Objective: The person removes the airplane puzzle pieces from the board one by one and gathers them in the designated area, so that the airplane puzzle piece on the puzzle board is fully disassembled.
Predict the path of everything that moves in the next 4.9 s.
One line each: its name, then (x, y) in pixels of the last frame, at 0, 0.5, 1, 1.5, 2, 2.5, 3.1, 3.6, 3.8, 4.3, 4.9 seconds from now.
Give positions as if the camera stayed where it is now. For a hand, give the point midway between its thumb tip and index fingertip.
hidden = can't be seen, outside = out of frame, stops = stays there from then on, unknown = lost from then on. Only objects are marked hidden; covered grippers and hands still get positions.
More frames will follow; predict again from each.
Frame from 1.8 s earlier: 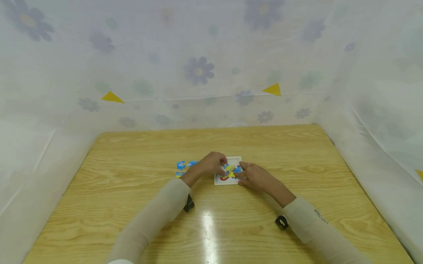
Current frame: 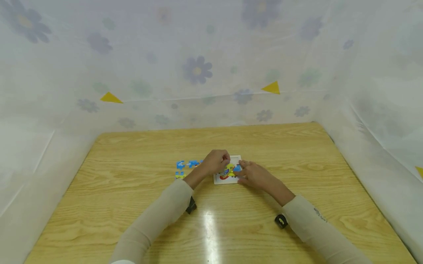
yellow and blue center puzzle piece: (229, 169) (227, 170) (221, 171) (212, 171) (203, 171) (197, 172) (194, 174) stops
left hand: (231, 161) (230, 161) (223, 163) (214, 163) (204, 163) (198, 164) (196, 167) (196, 168) (196, 165) (206, 162) (223, 163)

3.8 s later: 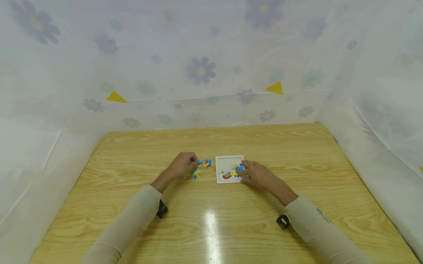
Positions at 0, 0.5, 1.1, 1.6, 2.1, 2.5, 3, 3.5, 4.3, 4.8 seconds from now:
left hand: (199, 164) (209, 162) (226, 162) (234, 167) (238, 170) (239, 170) (239, 169) (240, 166) (238, 162) (230, 161)

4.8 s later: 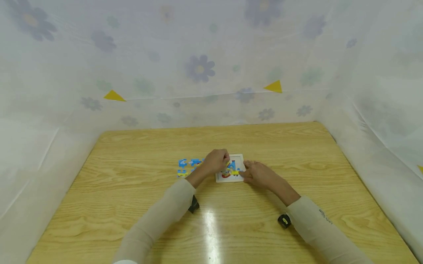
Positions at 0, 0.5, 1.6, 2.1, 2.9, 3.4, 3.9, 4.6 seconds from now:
blue edge puzzle piece with airplane tail: (231, 166) (221, 166) (207, 172) (207, 173) (208, 173) hidden hidden hidden
left hand: (230, 160) (220, 159) (206, 166) (206, 168) (211, 165) (221, 170) (225, 174) (224, 176)

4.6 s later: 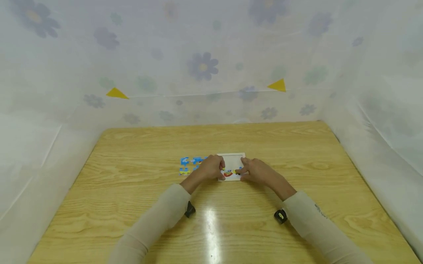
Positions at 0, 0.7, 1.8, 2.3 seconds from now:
left hand: (226, 174) (226, 174) (225, 166) (221, 165)

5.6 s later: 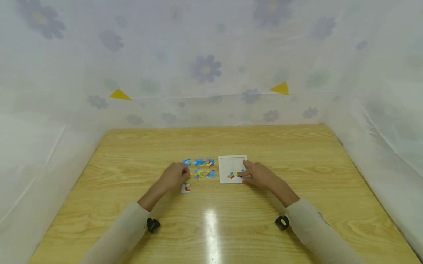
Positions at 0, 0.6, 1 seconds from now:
left hand: (191, 176) (212, 174) (224, 173)

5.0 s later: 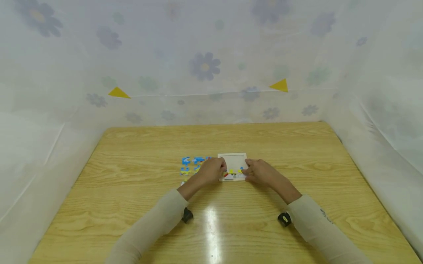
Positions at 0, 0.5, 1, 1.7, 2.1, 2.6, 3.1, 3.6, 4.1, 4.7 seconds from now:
white edge puzzle piece with yellow and red: (230, 175) (223, 176) (214, 176) (204, 180) (200, 183) stops
left hand: (228, 169) (220, 170) (211, 172) (202, 175) (199, 178) (198, 179) (198, 178) (208, 175) (221, 172) (233, 168)

